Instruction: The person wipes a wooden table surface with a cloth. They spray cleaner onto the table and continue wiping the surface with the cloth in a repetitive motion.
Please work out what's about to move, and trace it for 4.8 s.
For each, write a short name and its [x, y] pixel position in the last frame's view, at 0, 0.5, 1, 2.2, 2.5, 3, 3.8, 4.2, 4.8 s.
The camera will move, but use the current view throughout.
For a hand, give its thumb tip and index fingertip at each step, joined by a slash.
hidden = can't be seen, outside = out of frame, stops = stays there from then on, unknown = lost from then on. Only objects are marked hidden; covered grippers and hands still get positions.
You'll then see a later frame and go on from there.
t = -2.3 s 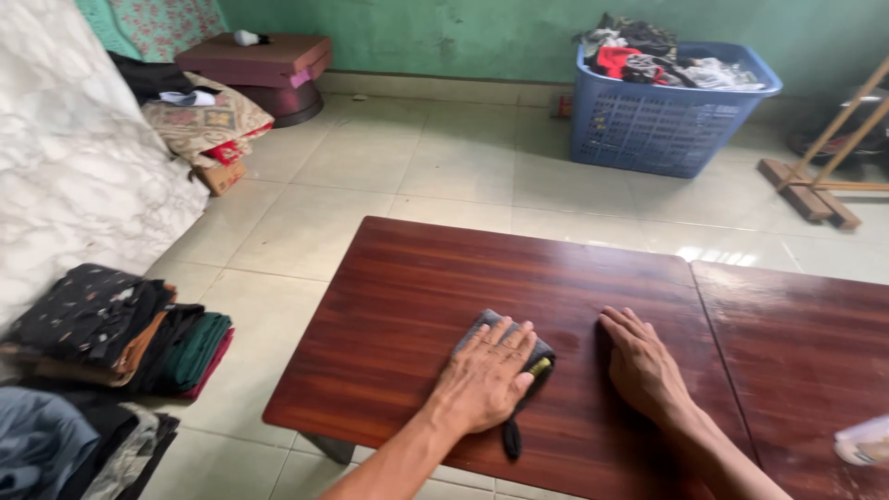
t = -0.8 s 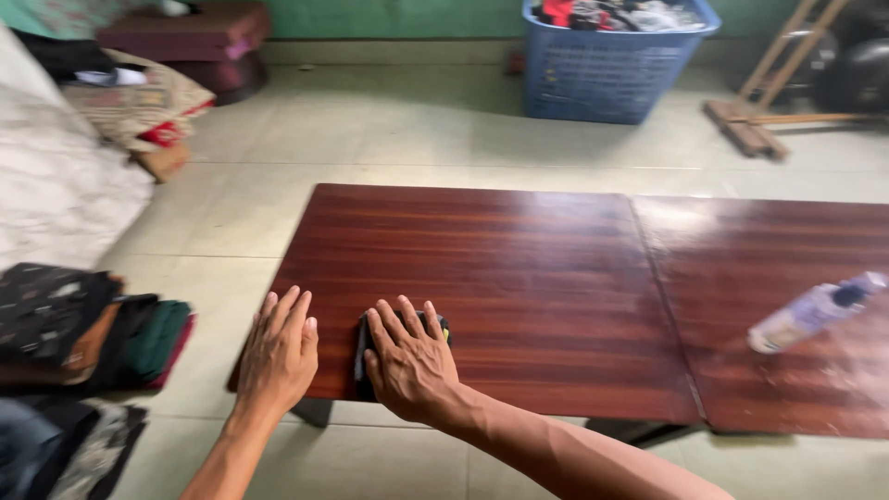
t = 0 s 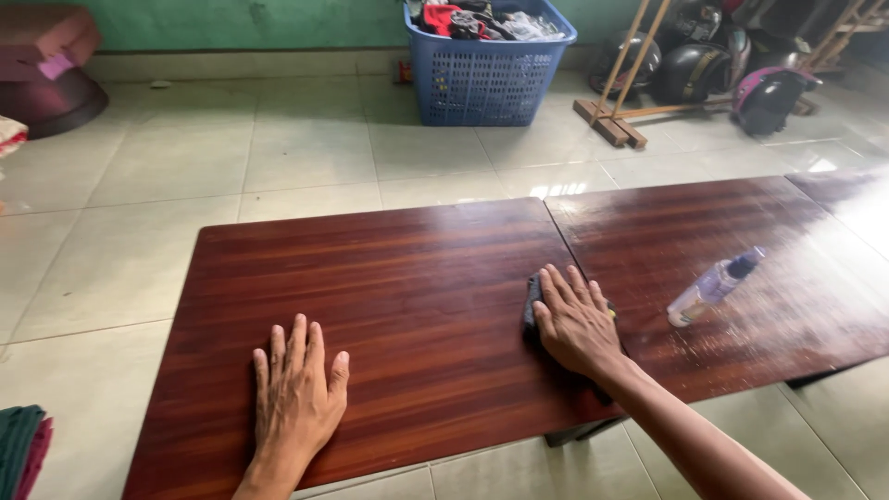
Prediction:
gray cloth with yellow and black trim: [564, 311] [390, 299] [345, 312] [247, 267] [243, 332] [216, 433] [288, 300] [323, 232] [387, 283]
left hand: [344, 358]/[313, 328] [248, 360]/[212, 337] [374, 294]/[353, 268] [275, 253]/[252, 232] [277, 321]/[254, 292] [93, 419]/[68, 390] [222, 317]/[209, 298] [253, 316]/[223, 294] [251, 324]/[242, 301]
right hand: [537, 306]/[547, 271] [358, 303]/[365, 265] [420, 270]/[408, 235] [426, 286]/[417, 255] [430, 282]/[422, 252] [246, 417]/[223, 377] [257, 313]/[244, 286] [293, 234]/[290, 212] [360, 293]/[351, 262]

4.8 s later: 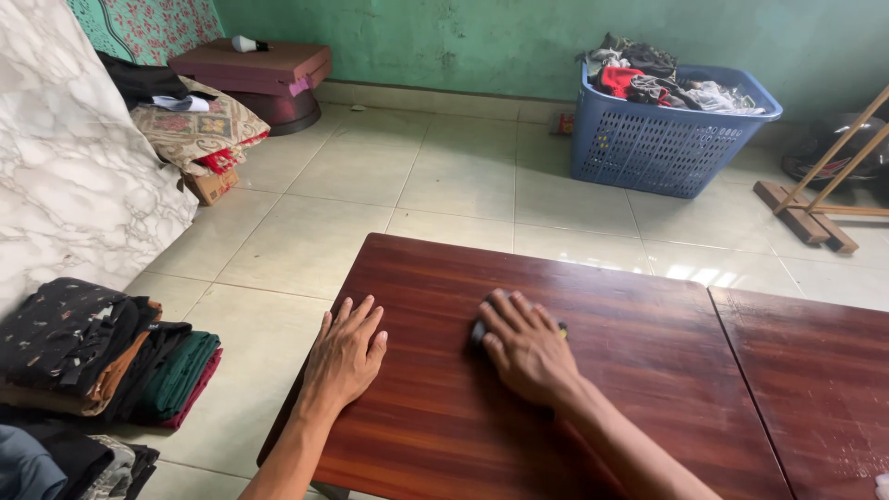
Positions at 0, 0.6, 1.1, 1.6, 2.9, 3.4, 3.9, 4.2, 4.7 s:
gray cloth with yellow and black trim: [514, 336] [501, 290] [734, 331] [631, 296] [649, 346] [693, 315] [658, 311] [578, 320] [405, 358]
left hand: [382, 334]/[379, 310] [381, 340]/[378, 313] [469, 346]/[464, 319] [496, 349]/[485, 321] [660, 333]/[626, 301] [706, 303]/[675, 273] [669, 303]/[646, 272] [582, 310]/[559, 274] [415, 345]/[392, 309]
right hand: [486, 338]/[483, 303] [473, 284]/[473, 258] [705, 310]/[716, 288] [604, 282]/[609, 262] [683, 333]/[683, 308] [749, 334]/[748, 302] [687, 351]/[679, 315] [612, 344]/[595, 322] [451, 388]/[426, 361]

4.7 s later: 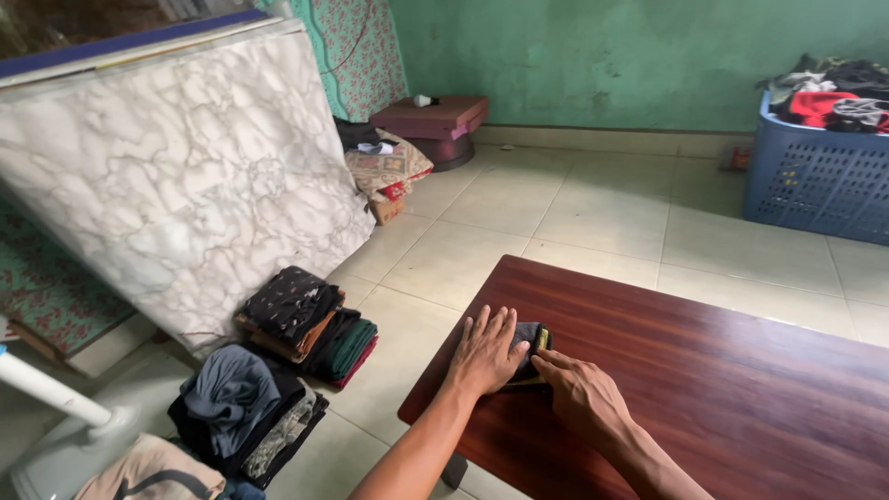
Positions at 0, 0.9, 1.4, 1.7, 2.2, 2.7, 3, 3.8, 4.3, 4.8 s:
gray cloth with yellow and black trim: [515, 351] [482, 397] [636, 436] [749, 462] [877, 453] outside outside [582, 363] [535, 272] [483, 338]
left hand: [525, 343]/[510, 312] [485, 393]/[473, 350] [636, 440]/[614, 385] [707, 458]/[680, 397] [839, 437]/[825, 392] [882, 420]/[882, 375] [874, 389]/[862, 348] [590, 375]/[573, 336] [540, 273]/[527, 252] [479, 344]/[472, 313]
right hand: [551, 382]/[533, 356] [512, 416]/[493, 390] [658, 461]/[658, 437] [802, 495]/[799, 467] [881, 444]/[882, 423] outside [880, 393]/outside [618, 354]/[600, 318] [603, 354]/[602, 318] [590, 344]/[593, 313]

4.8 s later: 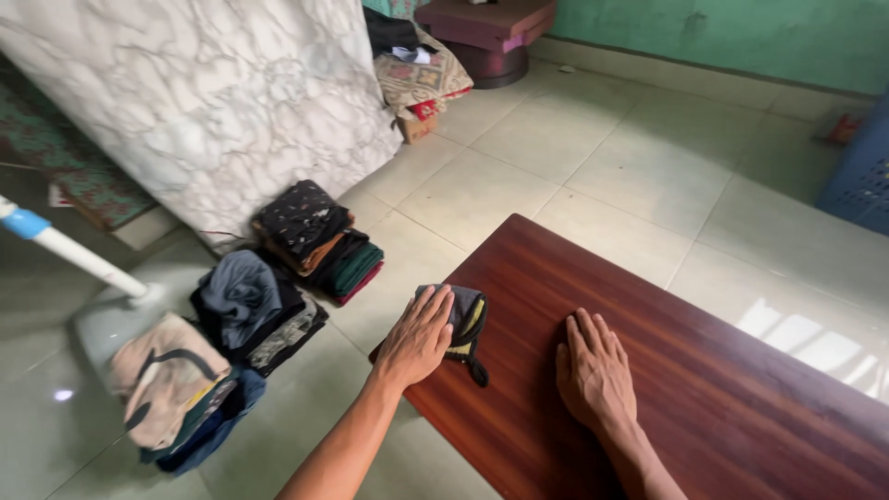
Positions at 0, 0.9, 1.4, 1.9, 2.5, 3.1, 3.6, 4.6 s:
gray cloth with yellow and black trim: [454, 319] outside outside outside outside outside outside outside
left hand: [449, 325]/[449, 292] outside outside/[757, 491] outside/[747, 488] outside/[775, 495] outside/[806, 487] outside/[847, 483] outside
right hand: [560, 347]/[574, 315] outside/[681, 490] outside outside outside outside outside outside

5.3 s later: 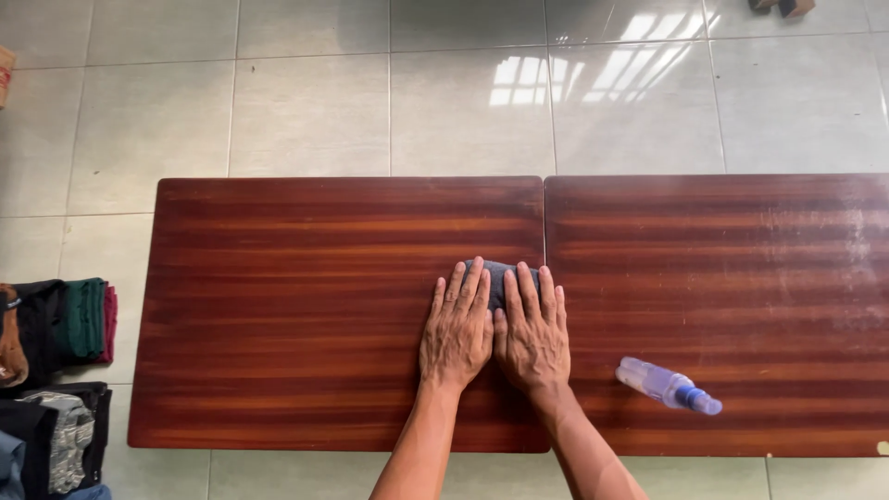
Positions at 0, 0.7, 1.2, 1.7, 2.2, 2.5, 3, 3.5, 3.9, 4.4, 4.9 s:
gray cloth with yellow and black trim: [497, 296] [500, 295] [501, 302] [493, 327] [196, 398] [172, 423] [431, 397] [469, 386] [447, 388] [527, 378] [535, 294]
left hand: [487, 312]/[488, 270] [497, 313]/[488, 270] [492, 315]/[494, 275] [481, 349]/[481, 306] [200, 410]/[192, 373] [177, 428]/[160, 397] [425, 409]/[417, 365] [459, 397]/[457, 355] [442, 391]/[438, 349] [513, 380]/[507, 334] [549, 311]/[539, 267]
right hand: [499, 315]/[509, 274] [504, 313]/[514, 271] [506, 318]/[513, 279] [496, 340]/[502, 301] [214, 409]/[201, 369] [182, 440]/[163, 402] [438, 418]/[433, 376] [474, 403]/[472, 365] [454, 416]/[448, 371] [552, 381]/[561, 346] [574, 331]/[581, 291]

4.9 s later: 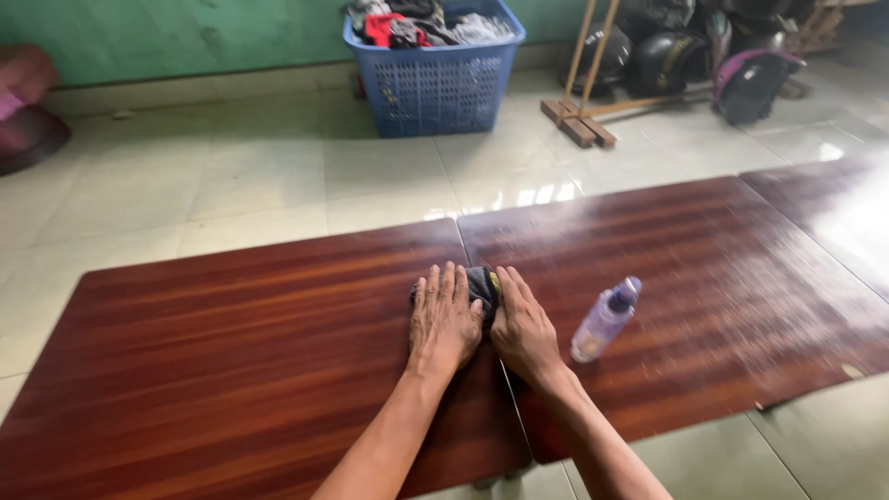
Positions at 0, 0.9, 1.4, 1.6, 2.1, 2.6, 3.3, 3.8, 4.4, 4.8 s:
gray cloth with yellow and black trim: [463, 296] [277, 341] outside outside [235, 456] [423, 435] [438, 407] [423, 352] [448, 256] [371, 232]
left hand: [478, 306]/[459, 271] [276, 340]/[253, 308] outside outside [240, 467]/[211, 421] [377, 398]/[374, 348] [365, 399]/[358, 354] [409, 371]/[402, 329] [453, 256]/[435, 227] [380, 229]/[359, 208]
right hand: [505, 309]/[498, 271] [479, 300]/[472, 272] [322, 412]/[313, 366] [313, 420]/[307, 375] [337, 416]/[323, 374] [425, 448]/[424, 394] [443, 417]/[442, 367] [443, 347]/[438, 310] [485, 300]/[494, 263] [470, 304]/[476, 269]

